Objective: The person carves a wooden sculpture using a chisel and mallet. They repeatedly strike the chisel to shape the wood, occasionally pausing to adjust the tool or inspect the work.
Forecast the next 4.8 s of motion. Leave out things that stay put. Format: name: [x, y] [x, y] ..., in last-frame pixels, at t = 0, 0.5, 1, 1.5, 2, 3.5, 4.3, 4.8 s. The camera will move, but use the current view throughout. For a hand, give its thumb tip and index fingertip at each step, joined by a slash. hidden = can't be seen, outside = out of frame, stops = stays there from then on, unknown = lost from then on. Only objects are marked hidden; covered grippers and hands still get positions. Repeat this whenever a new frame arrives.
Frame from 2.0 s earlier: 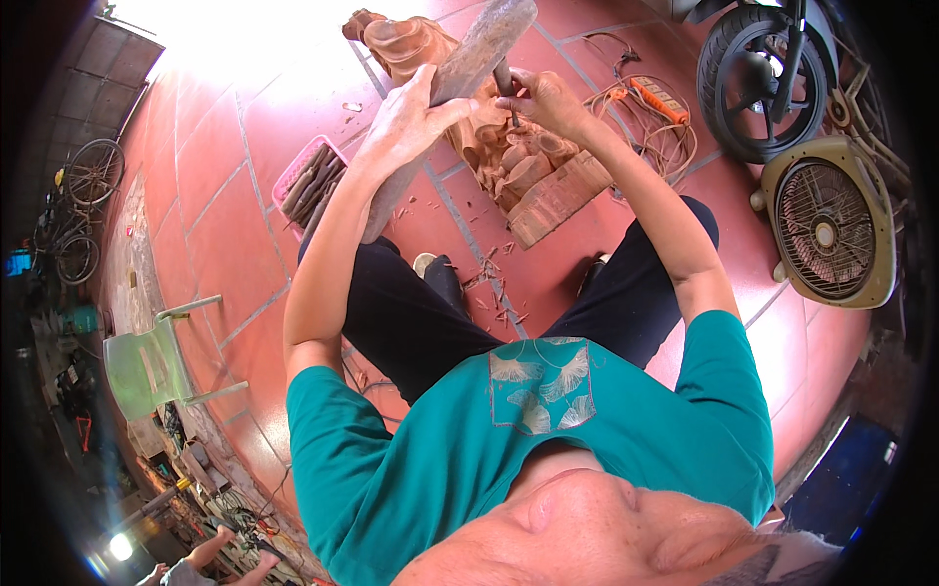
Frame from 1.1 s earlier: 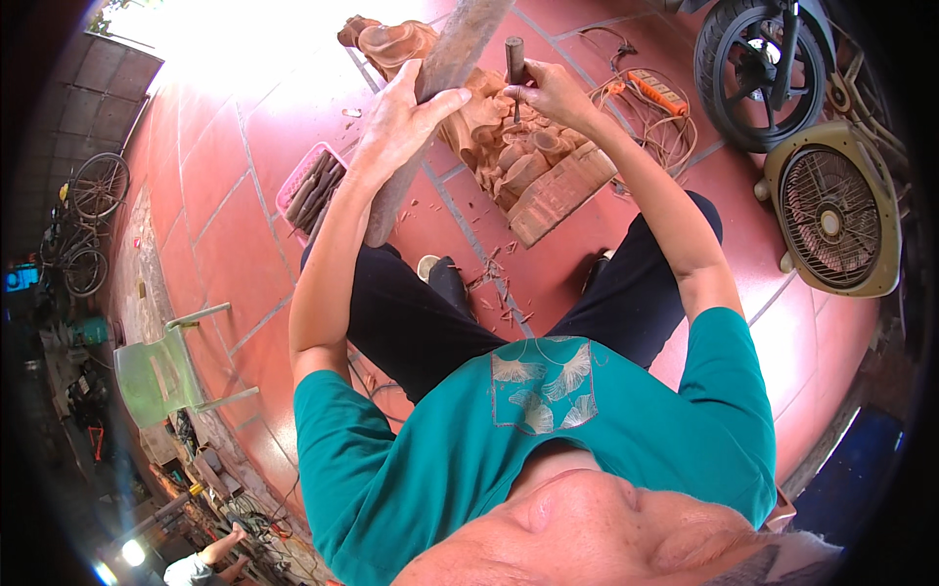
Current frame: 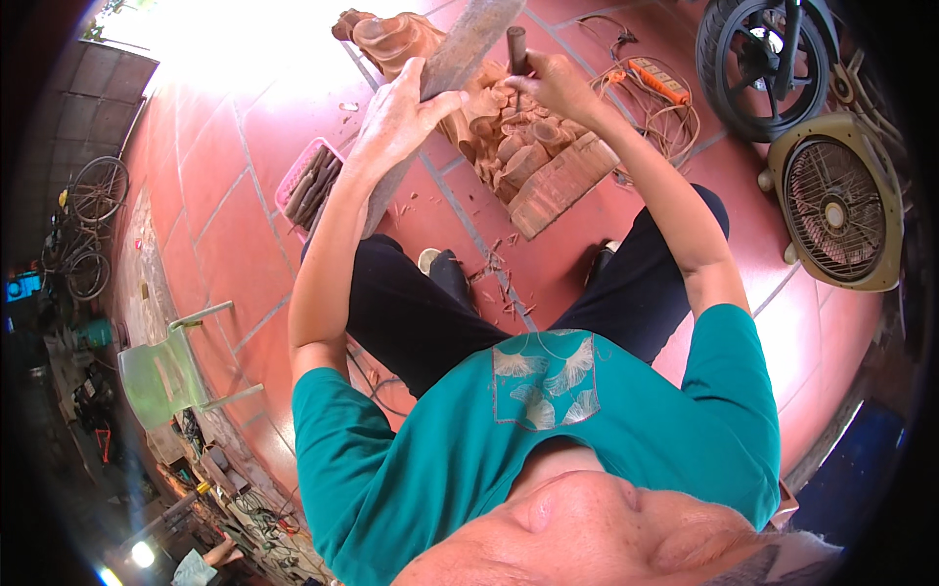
long flat wooden mallet: [436, 88] [435, 81] [439, 75] [450, 64] [458, 66] [441, 70] [431, 77] [431, 75]
wood-handled chisel: [518, 69] [529, 67] [525, 69] [517, 72] [531, 63] [537, 62] [513, 83] [507, 82]
left hand: [467, 95]/[424, 67] [467, 91]/[423, 61] [479, 76]/[443, 57] [491, 65]/[457, 38] [497, 73]/[465, 53] [485, 74]/[448, 46] [477, 82]/[432, 44] [479, 84]/[436, 43]
right hand: [508, 79]/[514, 70] [519, 75]/[519, 64] [518, 76]/[517, 66] [507, 80]/[509, 68] [518, 71]/[524, 62] [521, 69]/[535, 62] [501, 94]/[506, 74] [498, 95]/[500, 74]

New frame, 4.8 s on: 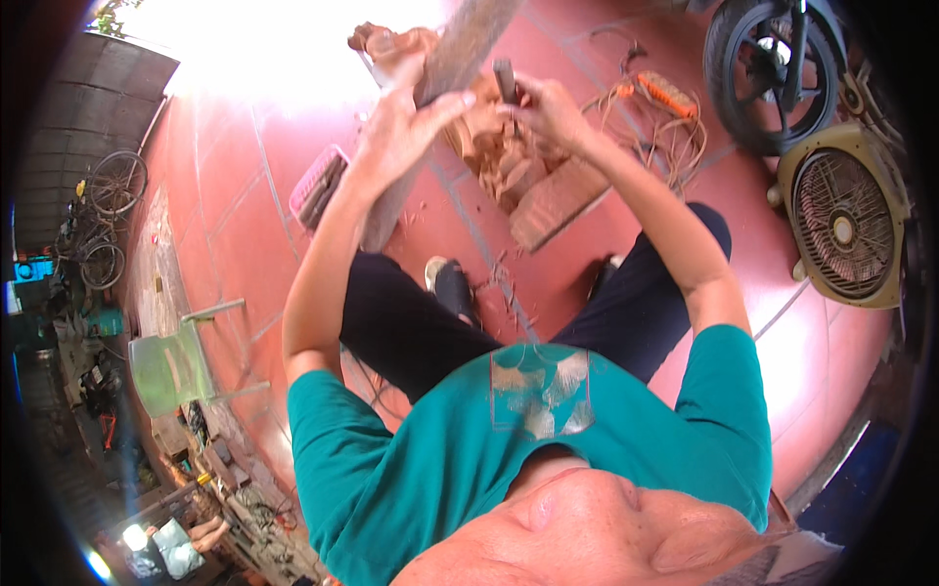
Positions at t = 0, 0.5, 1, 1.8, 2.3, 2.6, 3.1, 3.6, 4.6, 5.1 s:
long flat wooden mallet: [430, 91] [435, 109] [457, 113] [461, 112] [467, 92] [447, 84] [446, 110] [388, 117] [398, 117] [428, 129]
wood-handled chisel: [509, 97] [507, 99] [530, 94] [539, 88] [547, 67] [557, 67] [555, 72] [544, 87] [510, 100] [503, 110]
left hand: [474, 100]/[436, 59] [474, 112]/[443, 81] [500, 116]/[453, 88] [498, 117]/[467, 95] [511, 96]/[484, 75] [490, 70]/[463, 57] [466, 82]/[455, 72] [412, 89]/[404, 87] [422, 98]/[418, 97] [464, 131]/[426, 89]
right hand: [501, 109]/[502, 88] [500, 112]/[507, 96] [510, 105]/[513, 87] [520, 101]/[522, 90] [536, 79]/[534, 70] [550, 69]/[549, 63] [546, 79]/[544, 71] [532, 99]/[533, 87] [502, 115]/[507, 99] [495, 124]/[506, 109]

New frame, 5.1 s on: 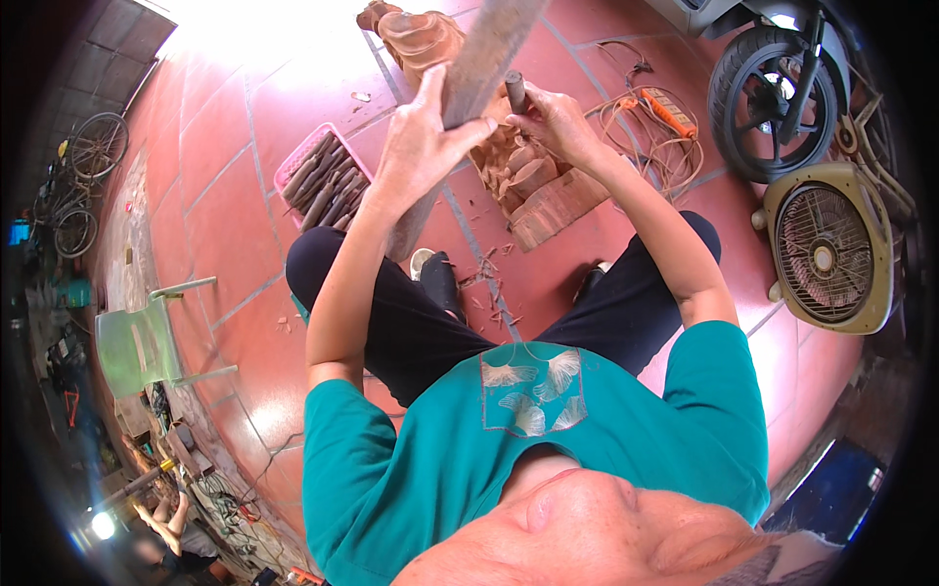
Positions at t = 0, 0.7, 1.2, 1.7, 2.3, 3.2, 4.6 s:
long flat wooden mallet: [452, 114] [456, 124] [452, 118] [451, 117] [432, 112] [436, 113] [458, 114]
wood-handled chisel: [519, 107] [541, 96] [520, 103] [515, 107] [549, 90] [546, 101] [533, 120]
left hand: [491, 122]/[454, 74] [487, 140]/[453, 86] [485, 133]/[450, 79] [486, 129]/[448, 80] [473, 125]/[432, 75] [480, 124]/[451, 77] [509, 126]/[467, 74]
right hand: [510, 119]/[523, 106] [525, 106]/[537, 99] [510, 114]/[519, 99] [507, 115]/[511, 96] [532, 98]/[543, 89] [534, 115]/[536, 100] [522, 136]/[529, 118]

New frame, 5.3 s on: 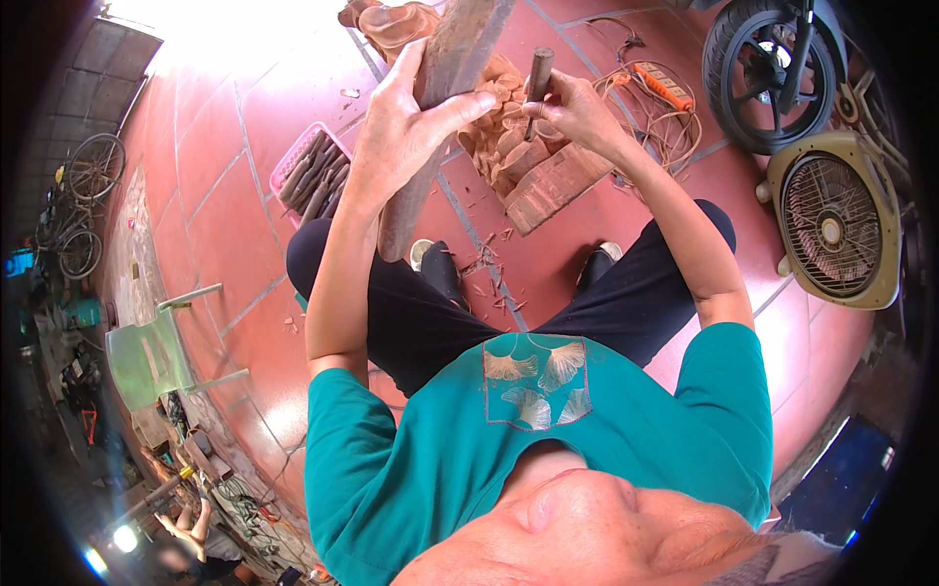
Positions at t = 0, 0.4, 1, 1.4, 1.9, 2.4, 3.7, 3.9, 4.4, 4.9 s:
long flat wooden mallet: [434, 100] [459, 108] [459, 118] [424, 109] [414, 106] [404, 108] [431, 124] [425, 122] [452, 127] [448, 125]
wood-handled chisel: [536, 94] [526, 100] [525, 105] [549, 81] [519, 102] [514, 110] [528, 98] [525, 100] [519, 107] [548, 86]
left hand: [487, 98]/[456, 52] [501, 119]/[460, 64] [493, 130]/[453, 76] [474, 111]/[434, 62] [466, 100]/[431, 55] [456, 100]/[423, 57] [481, 126]/[435, 77] [479, 123]/[436, 69] [488, 138]/[449, 83] [488, 141]/[444, 88]
right hand: [524, 109]/[528, 94] [520, 112]/[524, 97] [515, 117]/[523, 105] [533, 91]/[539, 80] [508, 118]/[517, 101] [505, 125]/[515, 106] [517, 110]/[522, 94] [513, 114]/[521, 101] [510, 123]/[519, 106] [530, 98]/[544, 87]

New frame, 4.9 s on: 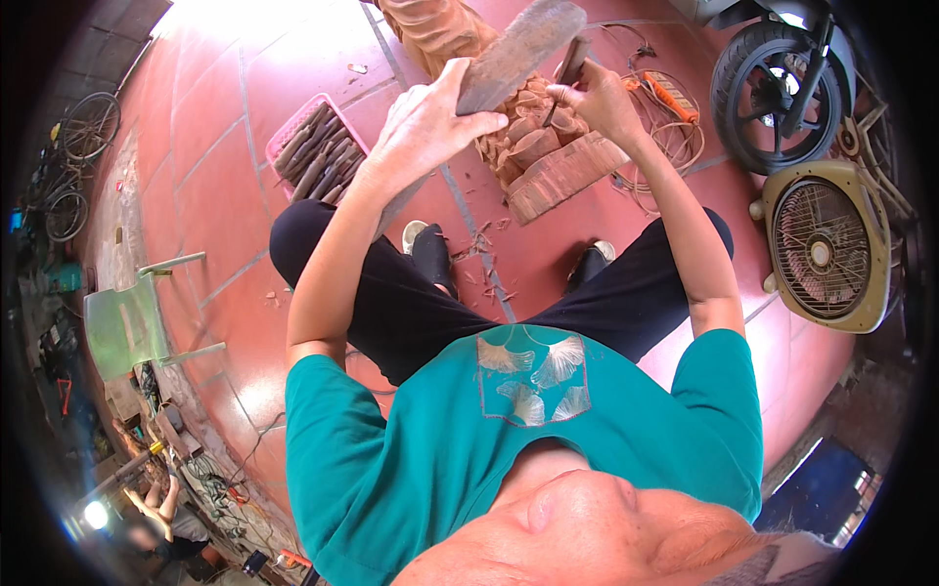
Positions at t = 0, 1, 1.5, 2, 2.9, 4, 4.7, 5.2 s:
long flat wooden mallet: [467, 103] [425, 154] [430, 162] [418, 160] [405, 149] [419, 159] [424, 169] [414, 164]
wood-handled chisel: [565, 79] [504, 104] [498, 116] [519, 86] [488, 115] [490, 108] [489, 117] [484, 107]
left hand: [506, 122]/[465, 66] [455, 160]/[429, 129] [458, 167]/[430, 138] [449, 166]/[426, 136] [447, 162]/[418, 137] [449, 162]/[419, 137] [452, 167]/[426, 145] [442, 163]/[420, 139]
right hand: [546, 88]/[560, 80] [505, 113]/[508, 99] [500, 123]/[492, 109] [516, 102]/[513, 86] [497, 126]/[485, 105] [495, 120]/[490, 102] stops

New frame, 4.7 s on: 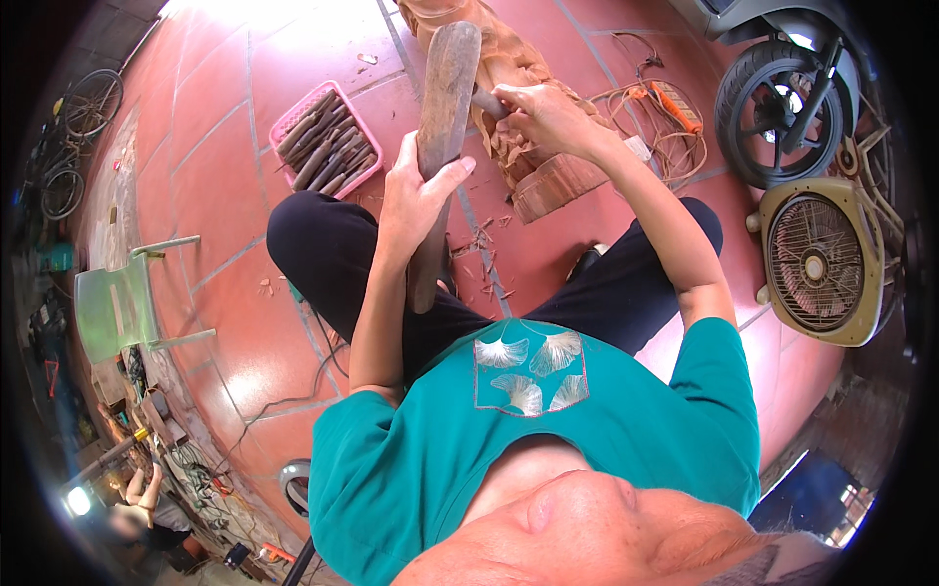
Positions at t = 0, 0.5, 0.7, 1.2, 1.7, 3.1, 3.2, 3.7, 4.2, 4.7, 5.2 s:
long flat wooden mallet: [437, 158] [428, 153] [420, 153] [426, 173] [421, 165] [483, 93] [487, 86] [502, 69] [497, 94] [511, 80] [537, 74]
wood-handled chisel: [502, 113] [497, 103] [486, 113] [478, 126] [500, 93] [564, 114] [564, 112] [562, 110] [613, 90] [591, 102] [585, 105]
left hand: [466, 158]/[441, 136] [457, 154]/[435, 129] [449, 151]/[429, 130] [444, 165]/[426, 151] [443, 164]/[433, 152] [532, 113]/[494, 55] [541, 103]/[498, 39] [568, 95]/[521, 26] [543, 113]/[508, 53] [566, 100]/[536, 37] [589, 88]/[565, 16]
right hand: [505, 118]/[499, 101] [501, 115]/[500, 97] [495, 124]/[489, 108] [490, 133]/[477, 118] [503, 108]/[503, 96] [563, 125]/[558, 100] [564, 124]/[559, 99] [557, 129]/[552, 92] [603, 90]/[599, 83] [582, 108]/[578, 100] [575, 115]/[573, 106]

